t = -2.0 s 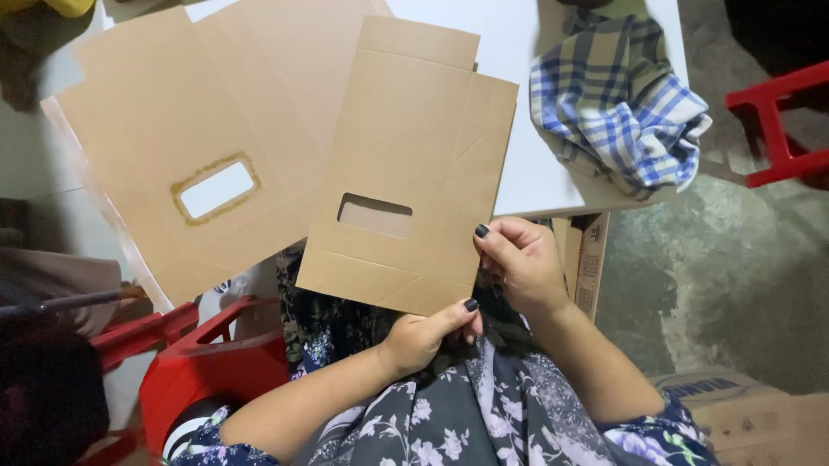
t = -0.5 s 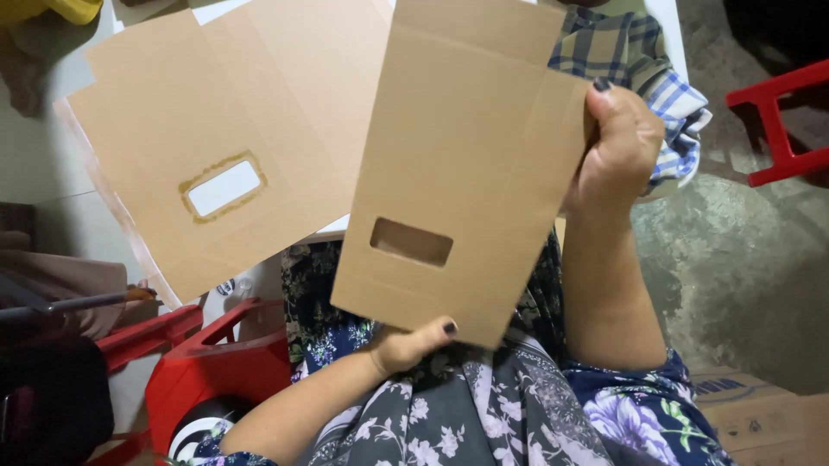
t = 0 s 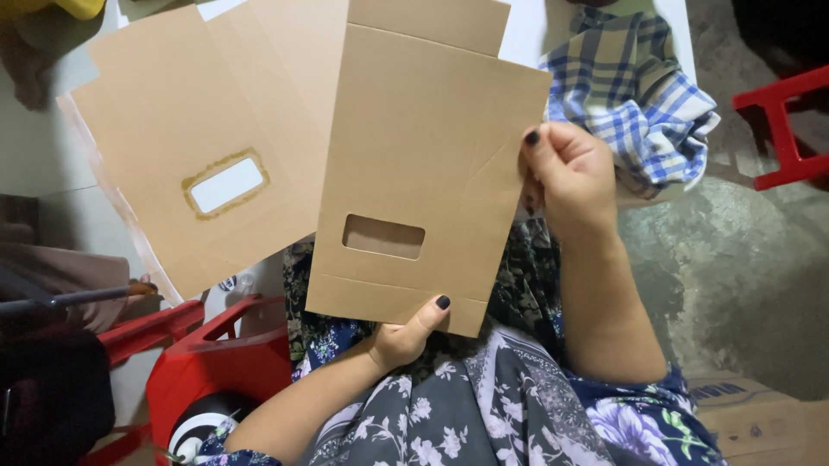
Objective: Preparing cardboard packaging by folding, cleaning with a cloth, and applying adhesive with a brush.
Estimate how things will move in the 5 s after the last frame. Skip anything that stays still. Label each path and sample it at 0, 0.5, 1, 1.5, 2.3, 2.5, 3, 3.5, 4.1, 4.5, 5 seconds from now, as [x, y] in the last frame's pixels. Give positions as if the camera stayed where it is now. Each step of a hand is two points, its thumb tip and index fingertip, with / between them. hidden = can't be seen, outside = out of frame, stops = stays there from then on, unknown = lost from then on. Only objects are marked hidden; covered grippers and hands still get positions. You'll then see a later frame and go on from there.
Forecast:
folded brown cardboard sleeve with window: [421, 162] [428, 167] [429, 176] [421, 173] [422, 158] [424, 159] [443, 158] [452, 188] [443, 143] [426, 141] [435, 143]
blue and white plaid cloth: [631, 101] [631, 101] [631, 101] [631, 101] [631, 101] [631, 101] [631, 101] [631, 101] [626, 88] [580, 131] [527, 5]
left hand: [449, 301]/[450, 302] [450, 299]/[449, 293] [461, 299]/[456, 293] [461, 286]/[459, 274] [489, 290]/[489, 315] [472, 269]/[473, 302] [399, 252]/[412, 265] [410, 248]/[385, 289] [531, 179]/[486, 77] [505, 175]/[477, 88] [498, 181]/[463, 96]
right hand: [529, 126]/[522, 172] [523, 177]/[516, 209] [519, 198]/[509, 226] [492, 235]/[499, 270] [477, 248]/[479, 279] [480, 261]/[483, 282] [523, 251]/[515, 267] [560, 251]/[550, 259] [601, 162]/[613, 119] [534, 188]/[537, 191] [469, 19]/[474, 20]

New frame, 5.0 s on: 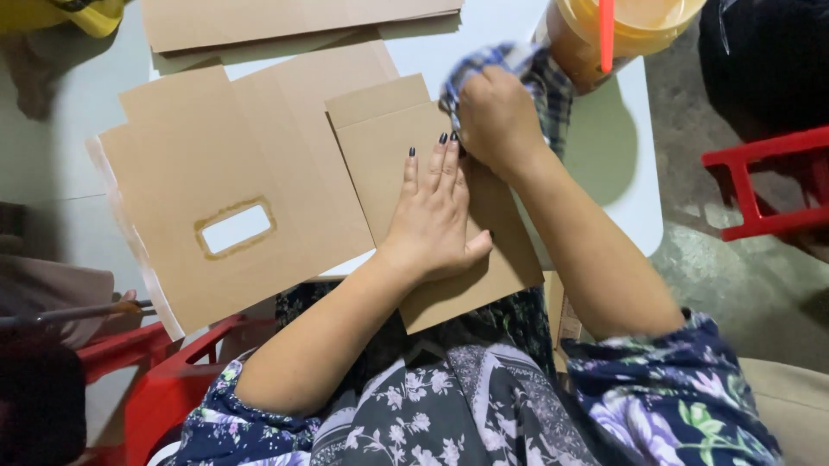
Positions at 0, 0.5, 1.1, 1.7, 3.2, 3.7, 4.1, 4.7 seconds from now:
folded brown cardboard sleeve with window: [431, 205] [432, 204] [428, 211] [433, 211] [406, 269] [395, 249] [387, 226] [383, 187]
blue and white plaid cloth: [518, 93] [552, 192] [598, 190] stops
left hand: [486, 244]/[459, 166] [479, 230]/[465, 162] [403, 255]/[390, 205] [364, 308]/[364, 311] [318, 209]/[329, 241] [298, 192]/[311, 225] [286, 173]/[295, 204] [282, 152]/[297, 168]
right hand: [467, 100]/[472, 101] [516, 236]/[531, 237] [525, 281]/[518, 292] [507, 286]/[502, 290] [461, 189]/[458, 206] [468, 183]/[464, 195] [469, 219]/[465, 235] [496, 253]/[489, 252]

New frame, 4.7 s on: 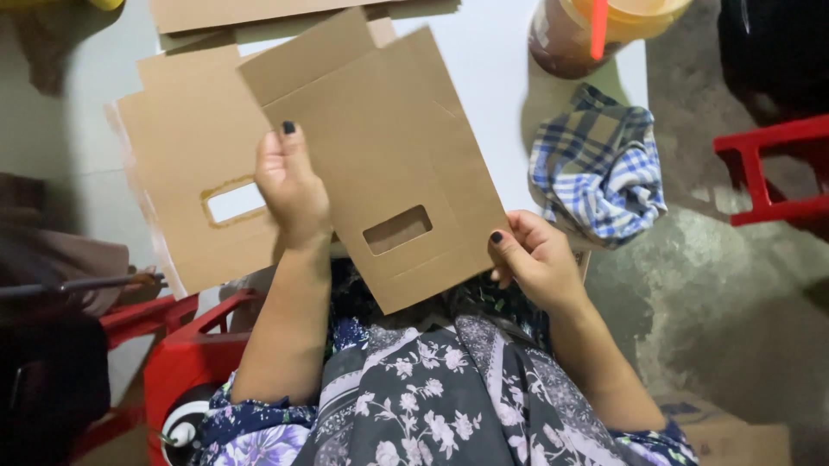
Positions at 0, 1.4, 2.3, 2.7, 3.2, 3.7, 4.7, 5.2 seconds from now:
folded brown cardboard sleeve with window: [386, 166] [687, 301] hidden hidden hidden hidden hidden hidden
brown cardboard sheet with window and taped edge: [253, 153] [253, 153] [325, 189] [347, 182] [355, 175] [356, 175] [355, 163] [349, 155]
left hand: [289, 130]/[303, 145] [595, 234]/[615, 220] [473, 292]/[450, 203] [475, 272]/[463, 198] [477, 271]/[461, 202] [476, 271]/[459, 202] [472, 216]/[485, 174] [499, 160]/[496, 146]
right hand: [495, 232]/[488, 231] [602, 340]/[620, 343] [483, 177]/[497, 146] [484, 131]/[491, 129] [456, 89]/[455, 77] [479, 118]/[479, 116] [502, 216]/[508, 215] [503, 218]/[510, 216]

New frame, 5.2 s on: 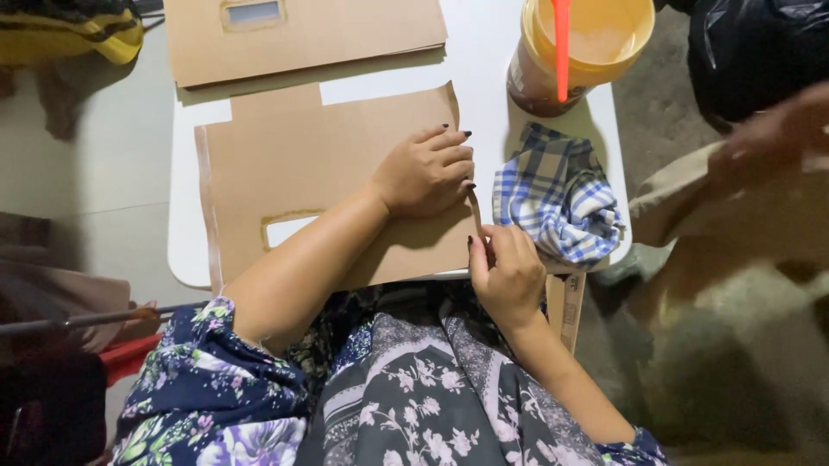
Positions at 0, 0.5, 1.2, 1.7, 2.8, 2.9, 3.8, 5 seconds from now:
brown cardboard sheet with window and taped edge: [339, 184] [347, 188] [342, 190] [333, 194] [335, 195] [334, 195] [340, 190] [362, 197]
left hand: [473, 183]/[470, 170] [472, 151]/[462, 138] [472, 146]/[447, 115] [463, 142]/[456, 110] [464, 136]/[440, 69] [461, 128]/[436, 65] [474, 171]/[473, 129] [492, 177]/[480, 144]
right hand: [477, 235]/[484, 233] [478, 235]/[479, 233] [450, 234]/[456, 185] [414, 298]/[444, 225] [440, 296]/[455, 246] [443, 294]/[455, 245] [448, 279]/[457, 245] [502, 231]/[499, 216]

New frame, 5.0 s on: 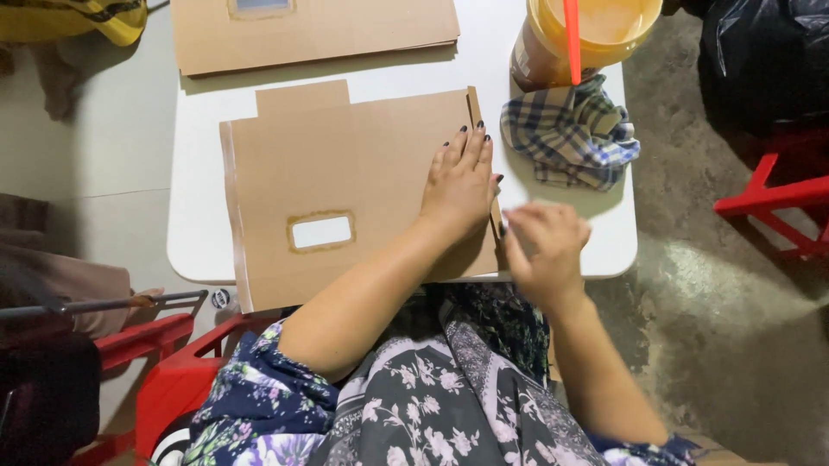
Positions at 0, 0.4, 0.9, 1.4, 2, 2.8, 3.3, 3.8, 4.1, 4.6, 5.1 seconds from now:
brown cardboard sheet with window and taped edge: [365, 194] [367, 194] [363, 205] [378, 195] [385, 192] [339, 181] [344, 183] [345, 177] stops
left hand: [497, 177]/[487, 143] [493, 182]/[474, 127] [360, 234]/[352, 194] [367, 223]/[368, 185] [392, 218]/[393, 181] [366, 214]/[376, 185] [379, 220]/[388, 194] [329, 236]/[357, 196] [344, 233]/[368, 198] [329, 230]/[342, 205] [330, 248]/[336, 226]
right hand: [506, 233]/[504, 217] [492, 223]/[507, 220] [492, 209]/[496, 199] [520, 190]/[520, 172] [439, 174]/[437, 132] [359, 137]/[379, 105] [397, 223]/[394, 176] [386, 288]/[389, 231] [389, 312]/[400, 240] [386, 199]/[402, 150] [386, 168]/[395, 130]

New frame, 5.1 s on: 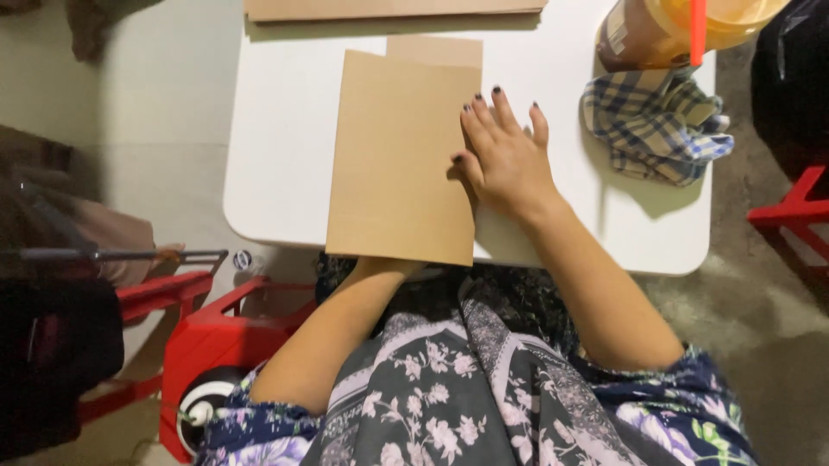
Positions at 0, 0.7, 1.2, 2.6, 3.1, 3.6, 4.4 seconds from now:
brown cardboard sheet with window and taped edge: [405, 153] [407, 139] [399, 140] [459, 266] [479, 271] [480, 267] [489, 267]
left hand: [374, 226]/[384, 206] [389, 248]/[394, 234] [392, 244]/[395, 233] [349, 285]/[351, 250] [393, 294]/[377, 258] [382, 284]/[375, 259] [389, 279]/[390, 261]
right hand: [455, 151]/[466, 112] [473, 257]/[479, 226] [449, 277]/[467, 211] [577, 175]/[579, 172] [596, 198]/[594, 203] [606, 214]/[618, 214] [626, 228]/[657, 223]

